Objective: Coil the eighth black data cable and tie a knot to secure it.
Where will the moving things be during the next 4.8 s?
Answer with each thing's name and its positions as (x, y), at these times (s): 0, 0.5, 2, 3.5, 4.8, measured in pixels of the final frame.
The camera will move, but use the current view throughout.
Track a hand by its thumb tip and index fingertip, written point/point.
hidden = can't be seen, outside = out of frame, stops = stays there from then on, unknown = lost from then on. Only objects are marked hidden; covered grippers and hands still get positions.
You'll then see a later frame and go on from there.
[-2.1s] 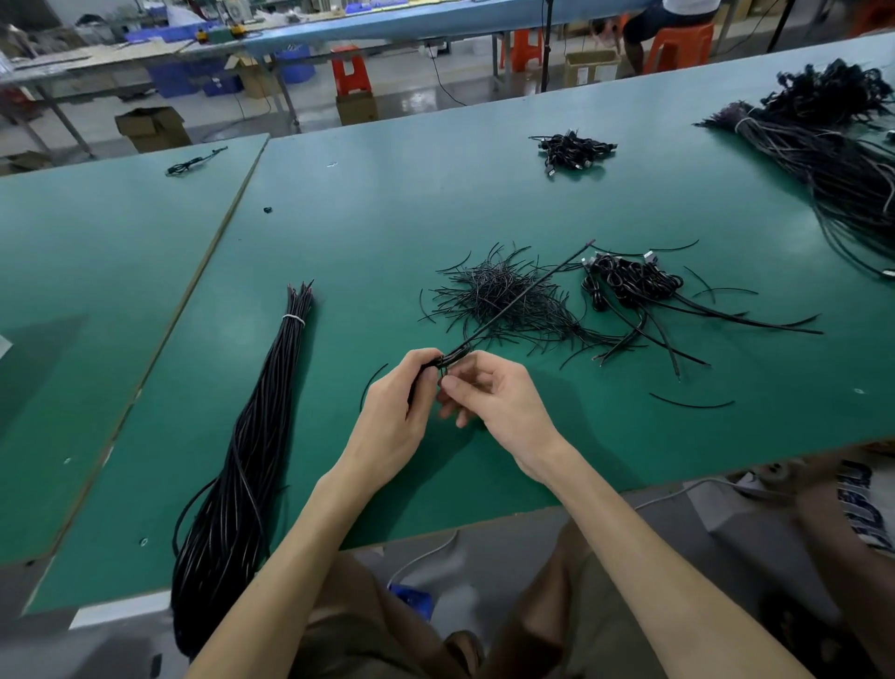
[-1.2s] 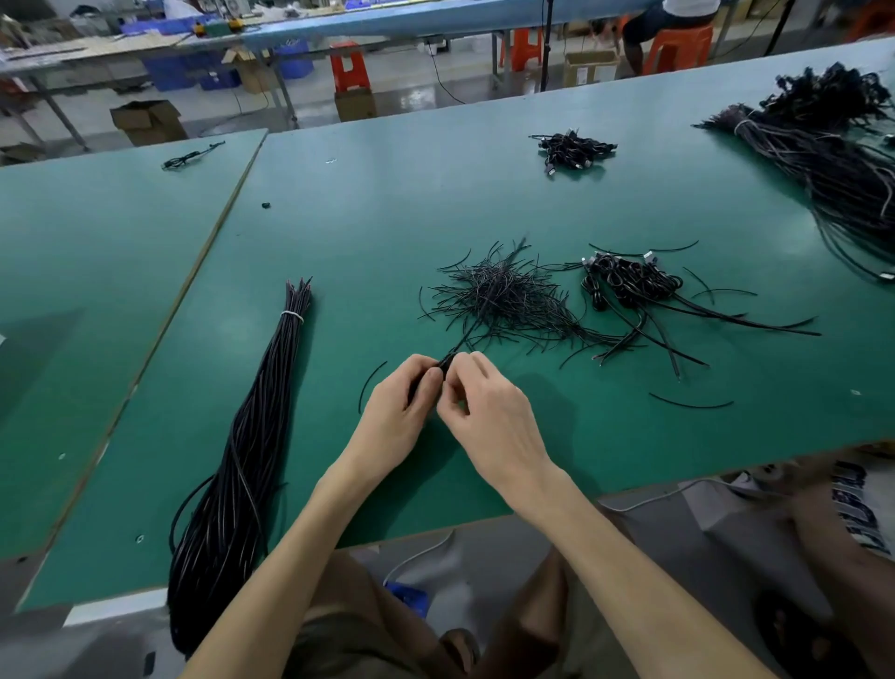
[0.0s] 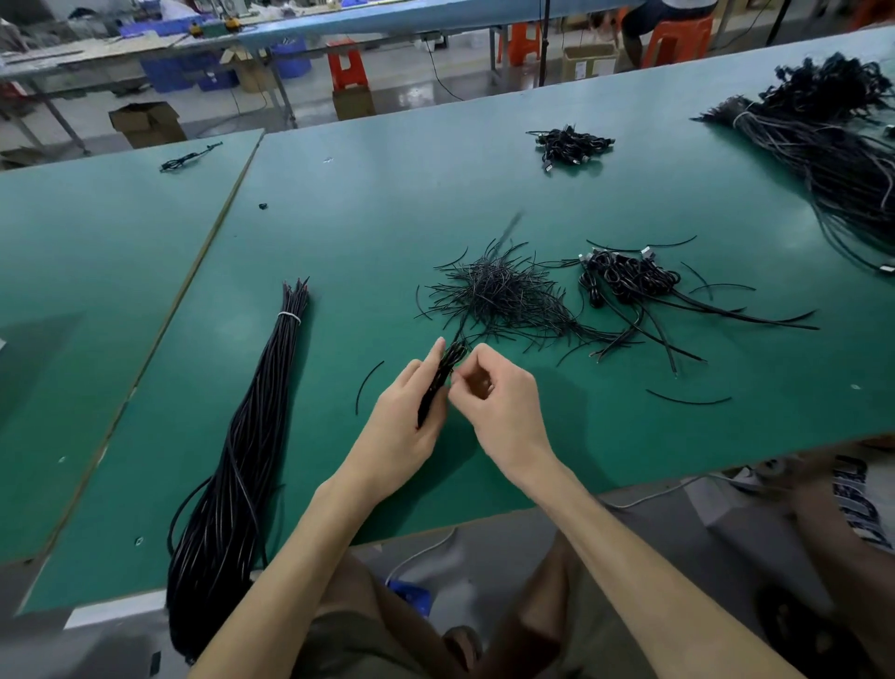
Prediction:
black USB data cable: (442, 372) (431, 372) (448, 373) (464, 364) (464, 355)
left hand: (442, 389)/(441, 336) (429, 375)/(430, 362) (449, 351)/(430, 399) (448, 375)/(449, 403) (453, 362)/(461, 354)
right hand: (457, 380)/(468, 392) (445, 397)/(456, 402) (463, 378)/(473, 387) (484, 361)/(492, 381) (474, 366)/(481, 382)

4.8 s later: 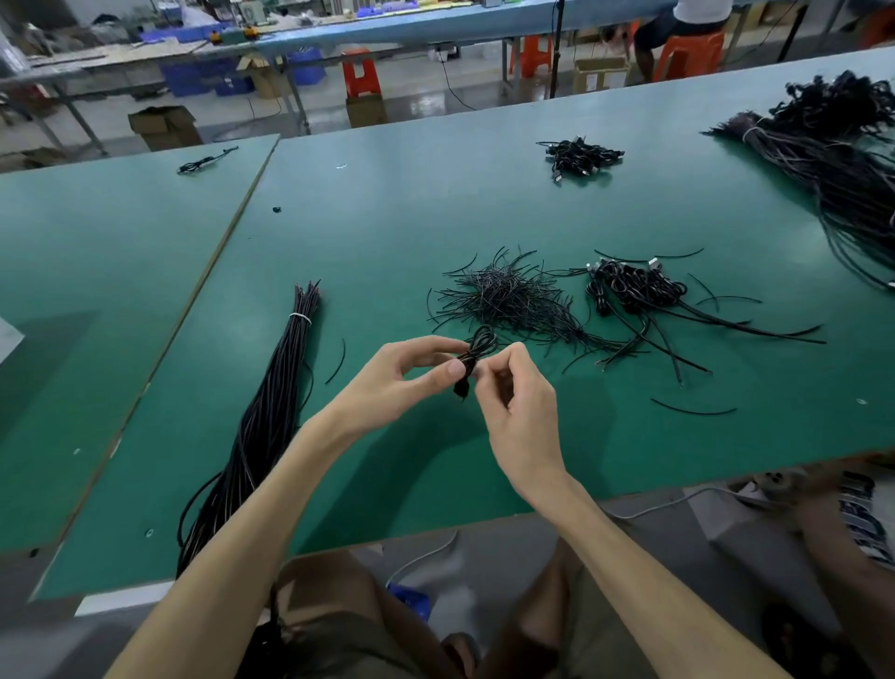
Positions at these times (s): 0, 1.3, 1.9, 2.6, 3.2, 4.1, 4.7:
black USB data cable: (473, 357) (453, 362) (463, 361) (461, 363) (447, 366) stops
left hand: (462, 364)/(470, 357) (452, 381)/(469, 356) (467, 338)/(488, 348) (449, 328)/(443, 307) (449, 366)/(443, 376) (444, 371)/(421, 397) (464, 376)/(464, 385)
right hand: (483, 369)/(489, 384) (475, 372)/(483, 389) (475, 376)/(481, 388) (475, 369)/(480, 384) (458, 383)/(467, 399) (447, 377)/(467, 386) (487, 351)/(465, 374)

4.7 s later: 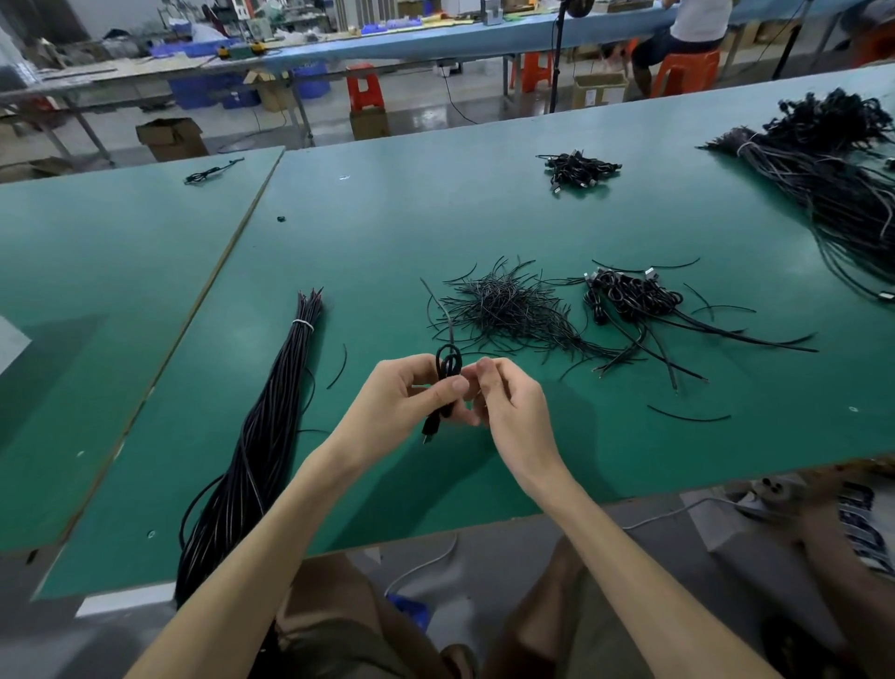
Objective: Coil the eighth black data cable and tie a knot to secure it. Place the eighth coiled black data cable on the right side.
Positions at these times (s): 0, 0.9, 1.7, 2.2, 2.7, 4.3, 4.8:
black USB data cable: (447, 375) (419, 355) (458, 345) (446, 338) (434, 277) (610, 277) (617, 285)
left hand: (463, 380)/(463, 389) (419, 329)/(438, 353) (413, 338)/(447, 349) (470, 345)/(476, 335) (432, 278)/(452, 268) (588, 260)/(591, 286) (599, 302)/(609, 290)
right hand: (486, 356)/(464, 379) (469, 365)/(453, 375) (465, 373)/(459, 359) (456, 376)/(454, 379) (489, 360)/(485, 365) unknown

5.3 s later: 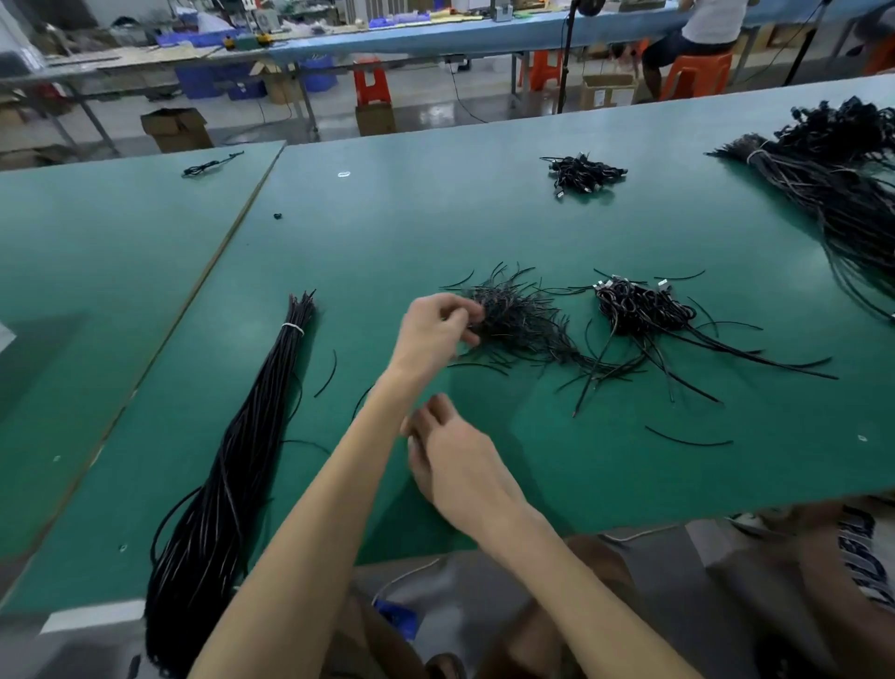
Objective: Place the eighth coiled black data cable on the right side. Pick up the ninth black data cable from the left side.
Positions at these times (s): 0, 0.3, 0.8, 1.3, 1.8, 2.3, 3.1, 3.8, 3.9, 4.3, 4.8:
black USB data cable: hidden hidden hidden hidden hidden (264, 427) (362, 420) (334, 443) (332, 444) (349, 420) (327, 390)
bundle of long black cables: (238, 473) (238, 473) (225, 470) (233, 463) (231, 465) (230, 474) (263, 483) (259, 494) (256, 494) (239, 502) (224, 479)
left hand: (455, 315)/(479, 316) (313, 369)/(316, 348) (288, 367)/(259, 363) (278, 363)/(270, 368) (269, 362)/(262, 373) (291, 364)/(280, 371) (364, 417)/(357, 423) (305, 413)/(274, 399) (293, 407)/(273, 409) (275, 396)/(266, 400) (281, 347)/(280, 348)
right hand: (414, 429)/(414, 429) (426, 418)/(417, 425) (430, 419)/(420, 428) (429, 422)/(419, 432) (427, 423)/(417, 434) (428, 424)/(419, 434) (391, 438)/(366, 371) (391, 406)/(387, 385) (396, 401)/(392, 384) (493, 310)/(496, 290) (453, 345)/(446, 327)

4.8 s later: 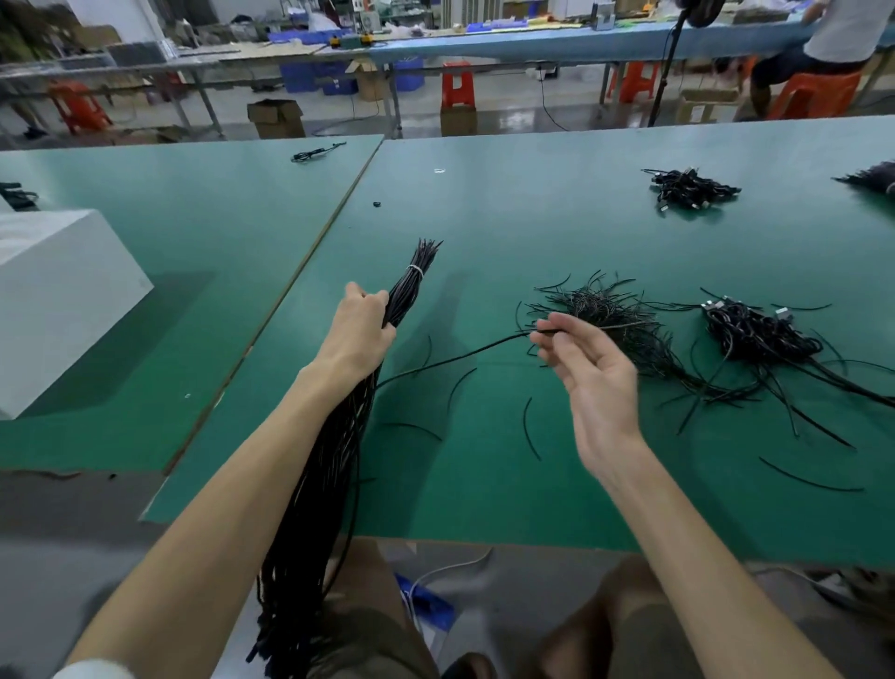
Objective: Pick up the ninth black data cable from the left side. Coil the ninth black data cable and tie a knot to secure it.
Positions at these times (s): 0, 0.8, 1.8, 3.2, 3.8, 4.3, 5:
black USB data cable: (427, 368) (447, 353) (472, 391) (461, 381) (513, 277) (496, 293) (592, 350)
left hand: (382, 322)/(380, 324) (443, 354)/(429, 360) (508, 348)/(504, 373) (448, 402)/(449, 424) (512, 296)/(524, 305) (486, 338)/(515, 342) (479, 355)/(491, 347)
right hand: (557, 341)/(552, 322) (550, 370)/(581, 304) (491, 376)/(479, 396) (561, 350)/(538, 352) (507, 370)/(489, 385) (519, 368)/(508, 372) (515, 375)/(513, 372)

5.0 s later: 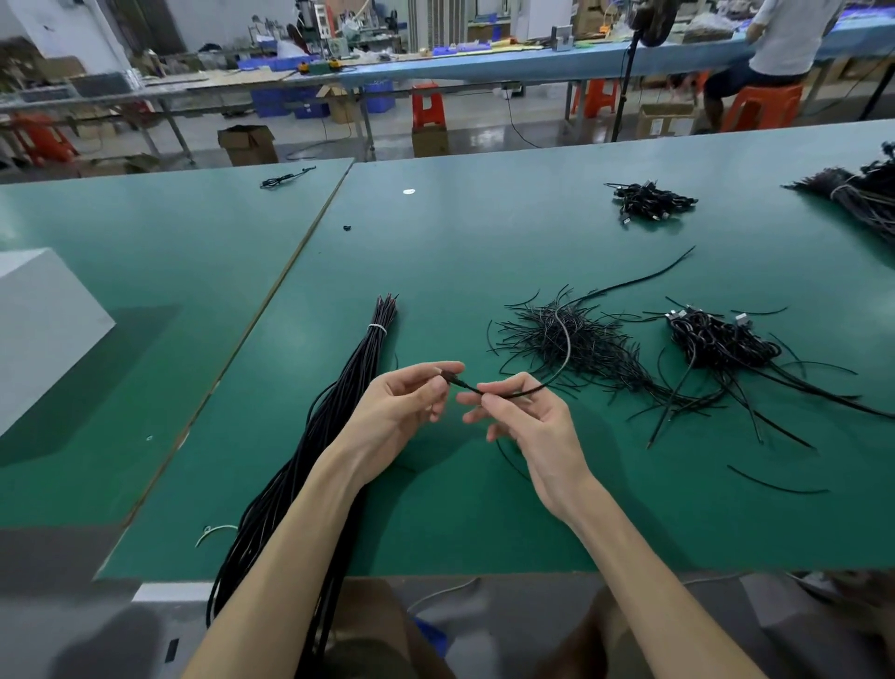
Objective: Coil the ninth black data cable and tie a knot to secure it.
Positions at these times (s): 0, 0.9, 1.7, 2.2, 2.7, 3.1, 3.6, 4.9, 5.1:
black USB data cable: (559, 370) (456, 423) (450, 417) (488, 399) (463, 382) (451, 405) (422, 408) (426, 391) (429, 392)
left hand: (449, 380)/(462, 370) (393, 343)/(418, 381) (360, 336)/(366, 355) (483, 405)/(467, 429) (437, 396)/(458, 362) (431, 371)/(454, 359) (387, 356)/(396, 372) (393, 356)/(415, 356) (403, 360)/(414, 381)
right hand: (485, 398)/(484, 395) (468, 406)/(463, 393) (448, 427)/(443, 428) (492, 405)/(476, 410) (479, 400)/(467, 396) (458, 413)/(443, 419) (456, 409)/(462, 423) (454, 415)/(445, 431) (455, 418)/(454, 432)

